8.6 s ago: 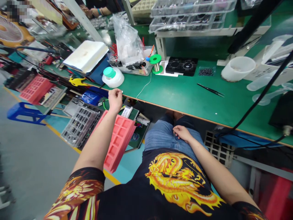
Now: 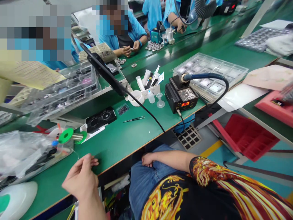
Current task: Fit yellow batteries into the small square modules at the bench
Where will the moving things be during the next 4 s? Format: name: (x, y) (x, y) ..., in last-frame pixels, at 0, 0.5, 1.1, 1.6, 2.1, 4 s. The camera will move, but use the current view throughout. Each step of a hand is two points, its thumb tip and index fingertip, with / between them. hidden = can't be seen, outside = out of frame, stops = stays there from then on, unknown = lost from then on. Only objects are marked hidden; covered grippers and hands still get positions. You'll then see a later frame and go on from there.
left hand: (91, 154)/(87, 156) (91, 153)/(90, 155) (131, 175)/(135, 182) (124, 179)/(122, 188) (122, 181)/(124, 180) outside

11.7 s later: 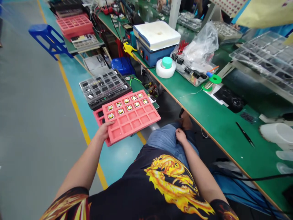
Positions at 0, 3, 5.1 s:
pink tray of yellow-battery modules: (131, 115) (32, 181) hidden
pink tray of black modules: (100, 117) (129, 119) (119, 121)
left hand: (116, 123)/(117, 119) (23, 205)/(10, 191) (93, 126)/(105, 123)
right hand: (176, 132)/(175, 133) (145, 125)/(144, 123) (136, 126)/(134, 124)

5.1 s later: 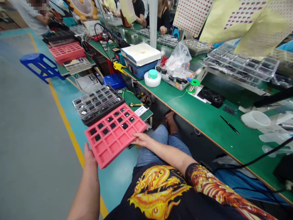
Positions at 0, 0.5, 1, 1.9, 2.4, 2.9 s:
left hand: (88, 142)/(100, 138) (91, 139)/(101, 136) (96, 138)/(97, 139) (93, 139)/(95, 142) (94, 138)/(96, 140) (92, 140)/(95, 142)
right hand: (132, 135)/(130, 133) (133, 133)/(131, 131) (137, 131)/(136, 136) (137, 129)/(138, 132) unknown

